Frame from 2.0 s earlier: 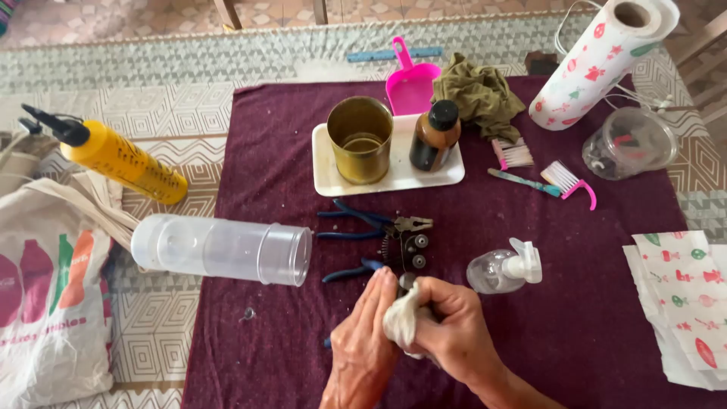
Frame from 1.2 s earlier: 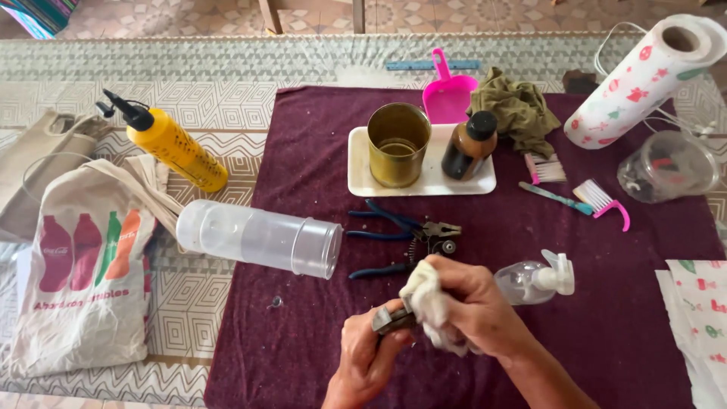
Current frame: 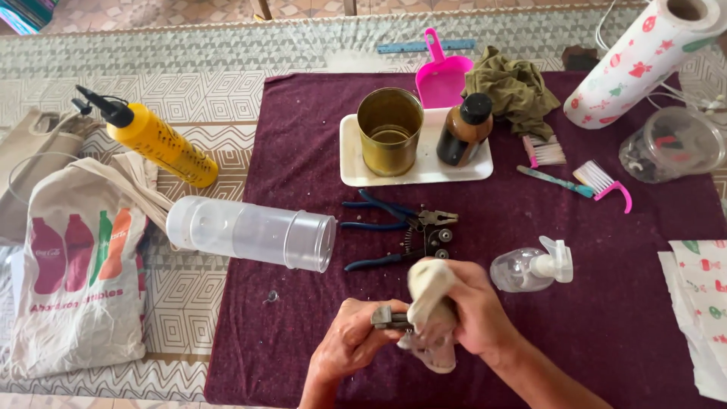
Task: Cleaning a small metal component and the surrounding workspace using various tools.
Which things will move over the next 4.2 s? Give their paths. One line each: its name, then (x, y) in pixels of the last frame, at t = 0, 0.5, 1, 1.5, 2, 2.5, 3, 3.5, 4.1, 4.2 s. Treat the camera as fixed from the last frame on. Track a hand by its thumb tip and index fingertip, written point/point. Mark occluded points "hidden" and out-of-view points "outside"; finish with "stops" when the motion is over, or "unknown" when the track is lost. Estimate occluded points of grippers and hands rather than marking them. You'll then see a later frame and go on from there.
blue-handled pliers with yellow bands and flat jaws: (392, 319) (396, 317) (386, 321) (392, 313) (389, 320) (369, 305) (414, 316) (389, 301) stops
stained white rag: (432, 315) (448, 308) (426, 307) (431, 304) (424, 287) (443, 297) (430, 328) stops
thin metal wire with looped end: hidden hidden hidden hidden hidden hidden hidden (525, 236) (495, 294) (485, 296)
left hand: (401, 330)/(409, 314) (397, 328)/(400, 311) (398, 330)/(402, 311) (396, 324)/(400, 309) (399, 327)/(404, 313) (372, 326)/(376, 301) (423, 333)/(427, 305) (409, 312)/(401, 293) (410, 304)/(403, 292) (415, 304)/(403, 291)
right hand: (431, 277)/(414, 274) (437, 311)/(415, 292) (407, 315)/(419, 323) (430, 324)/(423, 320) (410, 319)/(401, 308) (434, 356)/(426, 338) (454, 287)/(448, 288) (470, 283)/(475, 264) (434, 303)/(464, 297) (429, 305)/(463, 299)

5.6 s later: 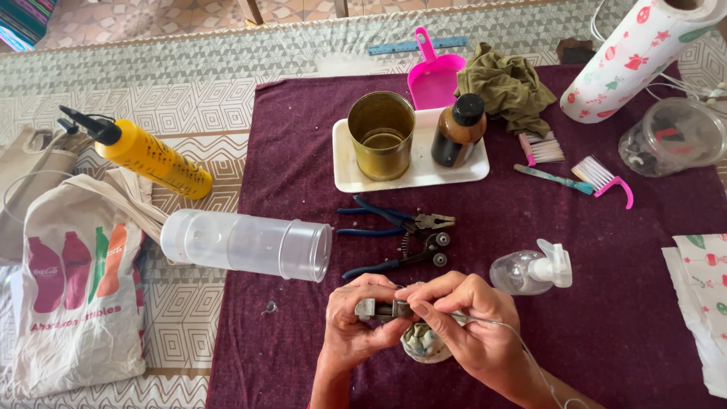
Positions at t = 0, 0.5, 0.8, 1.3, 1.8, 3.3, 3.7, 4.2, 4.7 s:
thin metal wire with looped end: (513, 333) (518, 339) (518, 337) (518, 337) (520, 335) (523, 340) (525, 333) (530, 328) (523, 332)
left hand: (412, 316)/(400, 298) (410, 322)/(401, 304) (411, 322)/(402, 306) (411, 325)/(404, 306) (412, 320)/(402, 304) (413, 318)/(401, 305) (415, 318)/(402, 309) stops

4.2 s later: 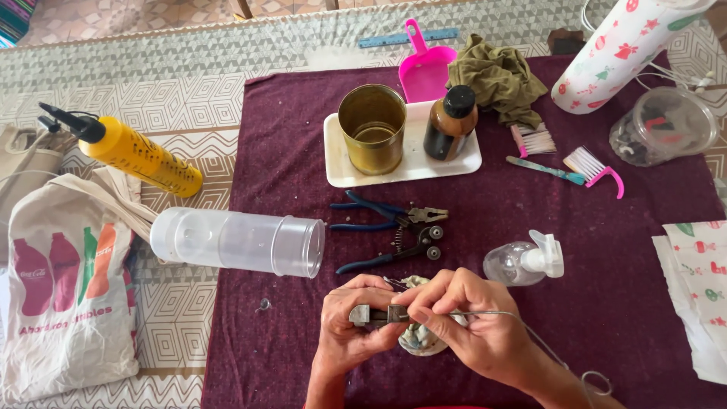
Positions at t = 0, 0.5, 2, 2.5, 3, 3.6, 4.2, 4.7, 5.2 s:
blue-handled pliers with yellow bands and flat jaws: (382, 315) (382, 316) (379, 308) (375, 318) (377, 318) (387, 287) (416, 296) stops
thin metal wire with looped end: (520, 322) (514, 326) (484, 361) (450, 386) (460, 385) (447, 242) hidden hidden hidden
clear spray bottle with white trigger: (520, 261) (520, 261) (520, 261) (520, 261) (520, 261) (520, 261) (509, 279) (464, 341) (463, 343)
left hand: (409, 320)/(396, 309) (410, 317)/(397, 310) (405, 313)/(391, 302) (403, 320)/(395, 312) (405, 323)/(395, 314) (412, 308)/(392, 250) (440, 313)/(421, 284) (437, 310)/(411, 250) (439, 311)/(407, 245)
right hand: (418, 315)/(438, 318) (414, 312)/(435, 315) (414, 325)/(437, 334) (398, 333)/(421, 351) (401, 329)/(420, 344) (434, 290)/(455, 239) (501, 279)/(496, 259) (446, 340)/(430, 335) (444, 339)/(436, 341)

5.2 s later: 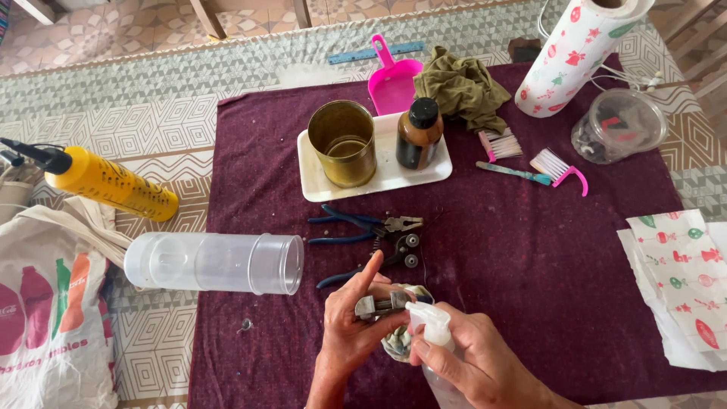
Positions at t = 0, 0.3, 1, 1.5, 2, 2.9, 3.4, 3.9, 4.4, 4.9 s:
blue-handled pliers with yellow bands and flat jaws: (389, 304) (390, 303) (391, 298) (359, 295) (360, 324) (362, 325) (365, 325) (368, 325) hidden hidden
stained white rag: (400, 339) (400, 339) (400, 339) (439, 355) (393, 324) (382, 331) (346, 323) (376, 306) (368, 311) (377, 290)
clear spray bottle with white trigger: (438, 347) (441, 351) (489, 251) stops
left hand: (415, 316)/(380, 253) (416, 314)/(380, 255) (415, 310)/(396, 272) (382, 305)/(371, 285) (403, 346)/(382, 328) (401, 339)/(376, 333) (393, 331)/(368, 340) (402, 348)/(372, 338) (389, 307)/(401, 285) (379, 295)/(388, 277)
right hand: (418, 344)/(413, 346) (423, 346)/(417, 349) (478, 267)/(546, 218) (461, 310)/(454, 318) (391, 340)/(373, 315) (373, 334)/(378, 330) (342, 343)/(331, 325) (364, 274)/(350, 278) (348, 350)/(330, 336) (370, 317)/(362, 308)

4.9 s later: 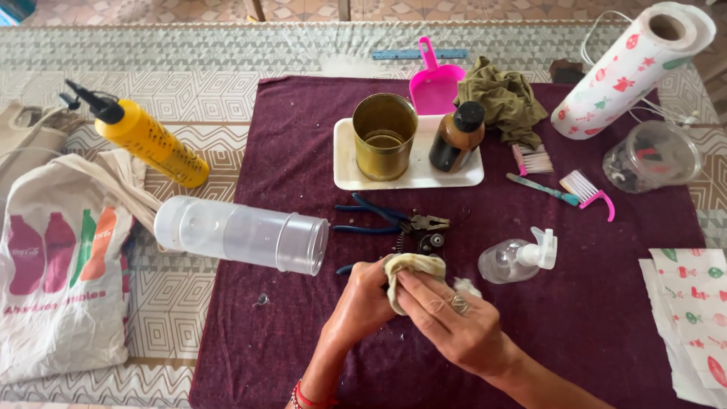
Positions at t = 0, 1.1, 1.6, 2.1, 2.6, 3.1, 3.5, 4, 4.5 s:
blue-handled pliers with yellow bands and flat jaws: hidden (386, 272) (383, 269) (383, 268) (384, 278) (390, 285) (394, 282) (397, 287) (400, 286)
stained white rag: (413, 276) (410, 278) (405, 276) (404, 274) (404, 266) (438, 349) (432, 350) stops
thin metal wire with looped end: hidden (441, 252) (441, 252) (441, 252) (441, 252) (441, 252) (445, 257) (434, 235) (376, 234)
left hand: (407, 285)/(418, 268) (403, 291)/(394, 245) (386, 291)/(391, 262) (390, 291)/(393, 264) (401, 293)/(394, 268) (403, 299)/(394, 267) (395, 285)/(397, 268) (385, 266)/(400, 273) (394, 284)/(405, 277)
right hand: (403, 301)/(397, 291) (417, 305)/(402, 287) (405, 305)/(392, 284) (396, 303)/(389, 285) (410, 285)/(397, 267) (446, 312)/(465, 328) (444, 284)/(455, 290) (452, 270)/(453, 276) (414, 273)/(413, 278)

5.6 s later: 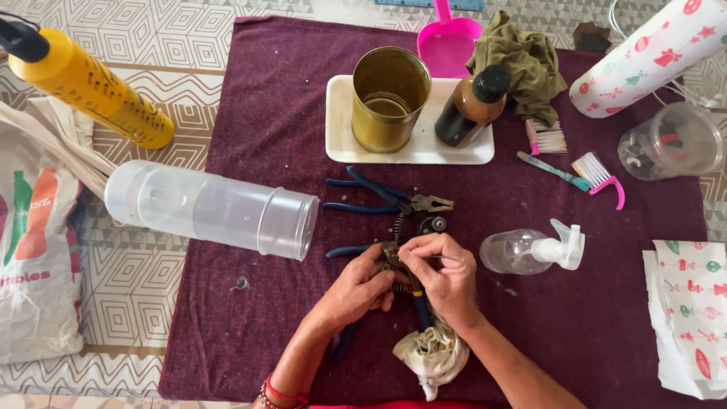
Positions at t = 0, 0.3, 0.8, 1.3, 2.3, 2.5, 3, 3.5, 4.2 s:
blue-handled pliers with yellow bands and flat jaws: (398, 275) (398, 276) (399, 276) (399, 279) (398, 272) (396, 273) (391, 270) (375, 315) (399, 291)
stained white rag: (432, 354) (432, 354) (432, 354) (432, 354) (432, 354) (432, 354) (439, 344) (391, 248) (459, 242)
thin metal wire with looped end: (459, 262) (463, 268) (462, 271) (463, 271) (472, 245) (458, 226) hidden hidden hidden
left hand: (393, 274)/(407, 258) (392, 275)/(405, 256) (394, 275)/(406, 259) (393, 277)/(404, 262) (391, 281)/(403, 250) (391, 287)/(400, 242) (377, 291)/(387, 229) (376, 315)/(389, 235) (363, 327)/(383, 227)
right hand: (398, 252)/(411, 259) (396, 252)/(411, 258) (398, 254)/(413, 260) (397, 254)/(411, 261) (435, 243)/(437, 240) (430, 260)/(441, 229) (446, 347)/(446, 339) (376, 272)/(390, 229) (501, 213)/(461, 204)

